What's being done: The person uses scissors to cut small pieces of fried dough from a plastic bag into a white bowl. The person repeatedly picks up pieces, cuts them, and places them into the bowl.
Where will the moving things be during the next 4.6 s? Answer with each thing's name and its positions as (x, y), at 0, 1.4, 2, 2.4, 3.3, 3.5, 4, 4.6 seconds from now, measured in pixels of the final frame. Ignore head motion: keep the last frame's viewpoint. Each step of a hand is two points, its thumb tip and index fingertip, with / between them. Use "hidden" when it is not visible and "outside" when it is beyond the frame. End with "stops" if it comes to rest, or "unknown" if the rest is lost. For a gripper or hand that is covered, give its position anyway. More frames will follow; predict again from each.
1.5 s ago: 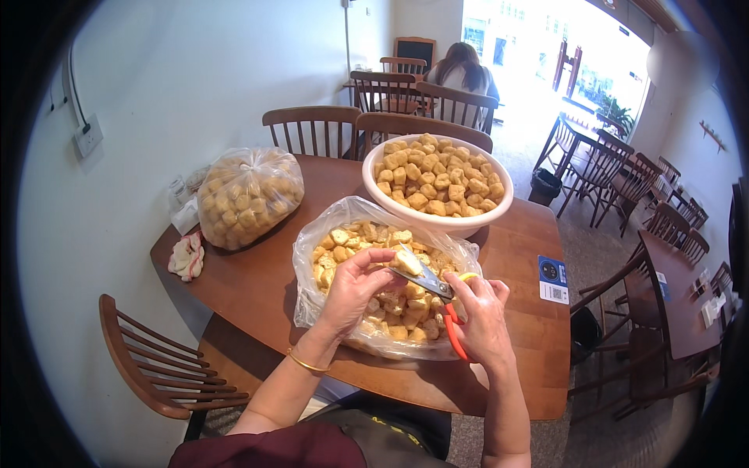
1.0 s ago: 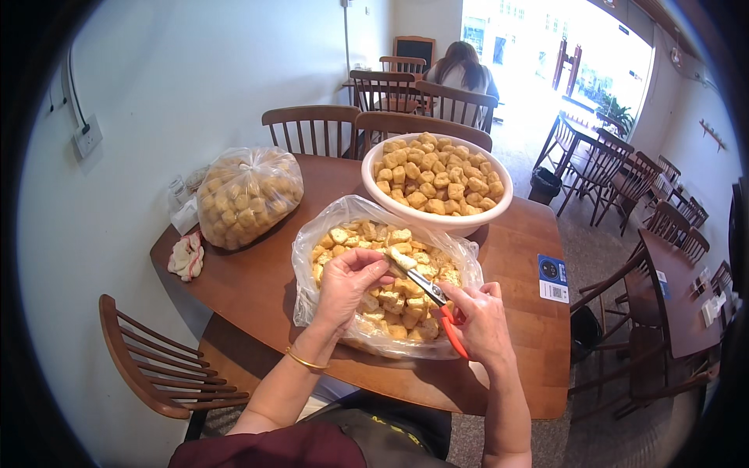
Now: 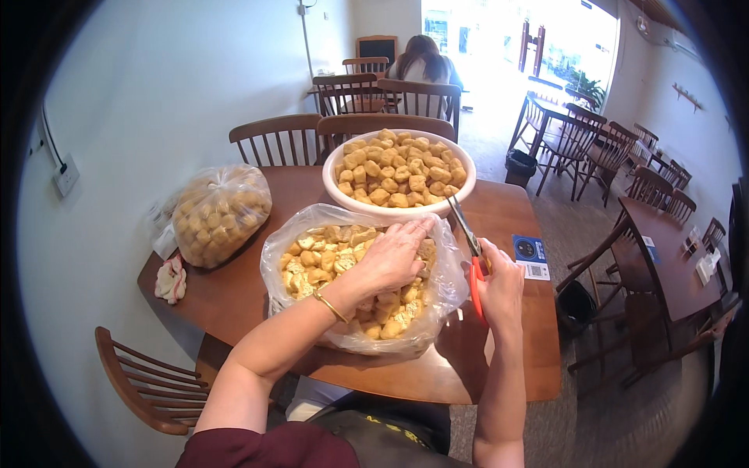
red and yellow handled scissors: (475, 249) (470, 256) (434, 279) stops
golden fried dough piece: hidden (389, 241) (376, 260) (381, 264) (382, 260) (380, 259) (372, 271) (383, 264)
left hand: (419, 263)/(430, 220) (384, 249)/(388, 231) (372, 271)/(369, 248) (375, 279)/(374, 251) (375, 273)/(372, 256) (373, 270)/(370, 256) (363, 272)/(360, 267) (371, 274)/(370, 262)
right hand: (467, 268)/(480, 243) (464, 277)/(472, 243) (442, 300)/(440, 262) (440, 306)/(438, 265) (432, 302)/(430, 273) (430, 304)/(430, 276) (437, 304)/(435, 279) (434, 305)/(433, 267)

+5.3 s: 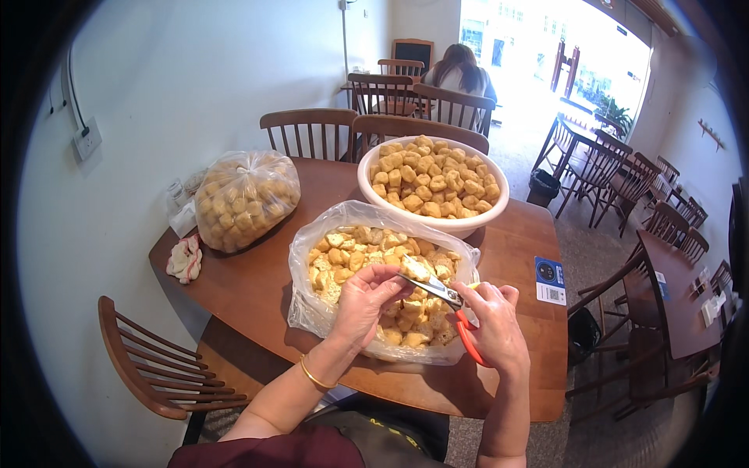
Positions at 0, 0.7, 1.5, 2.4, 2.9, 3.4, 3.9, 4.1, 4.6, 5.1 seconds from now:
red and yellow handled scissors: (453, 297) (468, 292) (520, 269) (497, 271) (465, 292) (458, 295) (456, 299) (453, 304) (455, 299) (454, 298)
golden fried dough piece: hidden hidden hidden (412, 268) (395, 271) (405, 280) (410, 272) (404, 277) (402, 286) (405, 286)
left hand: (397, 281)/(400, 270) (396, 278)/(394, 260) (440, 204)/(434, 199) (403, 273)/(404, 254) (393, 285)/(392, 256) (399, 292)/(400, 269) (396, 282)/(395, 270) (392, 280)/(394, 272) (392, 280)/(396, 277) (393, 283)/(402, 267)
right hand: (457, 317)/(456, 287) (468, 313)/(472, 287) (507, 283)/(523, 258) (488, 288)/(503, 260) (472, 314)/(472, 274) (464, 320)/(465, 279) (462, 320)/(461, 287) (459, 322)/(458, 297) (461, 318)/(461, 296) (463, 316)/(463, 291)

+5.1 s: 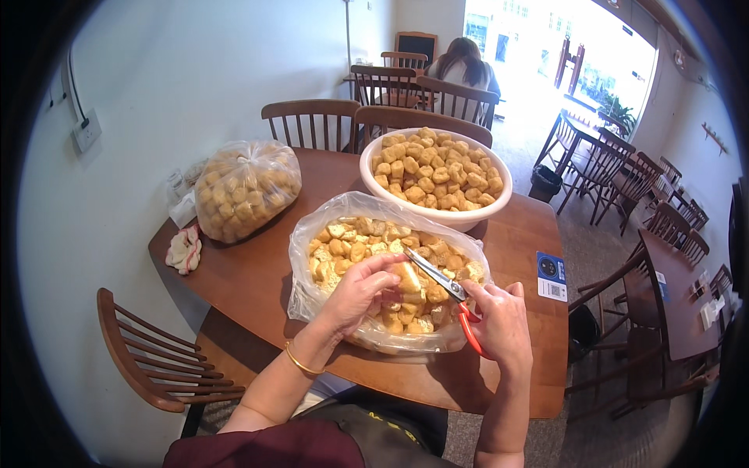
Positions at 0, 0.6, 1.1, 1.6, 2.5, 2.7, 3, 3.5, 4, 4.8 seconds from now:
red and yellow handled scissors: (456, 291) (455, 289) (455, 291) (451, 296) (514, 259) (514, 257) (517, 257) (471, 279) (454, 287) (446, 295)
golden fried dough piece: (407, 278) (411, 265) (415, 263) (410, 266) hidden hidden hidden hidden hidden hidden
golden fried dough piece: hidden hidden hidden hidden hidden hidden (437, 207) (390, 253) (406, 265) (398, 266)
left hand: (395, 275)/(405, 259) (399, 274)/(399, 257) (399, 273)/(404, 261) (395, 268)/(397, 263) (465, 207)/(458, 200) (460, 202)/(455, 194) (431, 213)/(434, 193) (382, 263)/(380, 245) (394, 276)/(402, 251) (391, 274)/(392, 263)
right hand: (465, 310)/(466, 284) (460, 312)/(464, 271) (460, 312)/(461, 277) (458, 316)/(457, 289) (506, 273)/(521, 253) (507, 273)/(522, 252) (504, 274)/(520, 252) (472, 301)/(478, 260) (460, 312)/(462, 267) (452, 313)/(455, 289)

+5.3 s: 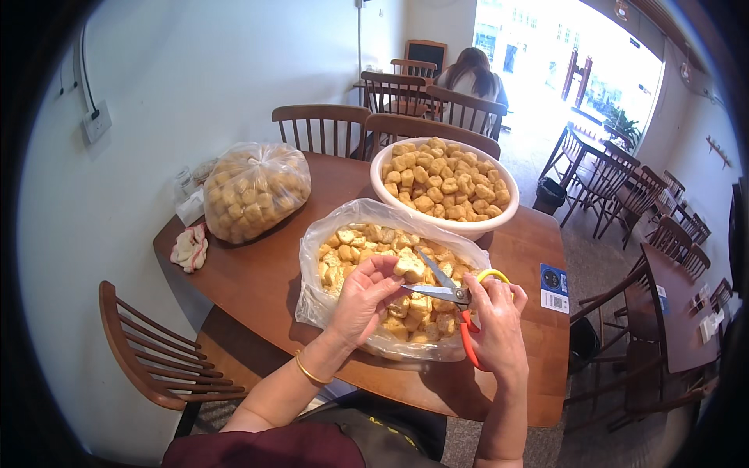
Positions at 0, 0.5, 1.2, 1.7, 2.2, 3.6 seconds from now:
red and yellow handled scissors: (461, 296) (459, 298) (466, 299) (500, 274) (507, 273) (464, 292)
golden fried dough piece: hidden hidden hidden hidden (440, 184) (415, 270)
left hand: (397, 278)/(397, 261) (409, 289)/(409, 271) (405, 277)/(405, 266) (417, 197)/(417, 191) (432, 191)/(434, 182) (410, 282)/(411, 258)
right hand: (465, 319)/(470, 276) (462, 319)/(466, 280) (467, 318)/(471, 294) (494, 287)/(507, 269) (496, 285)/(512, 267) (470, 316)/(472, 272)

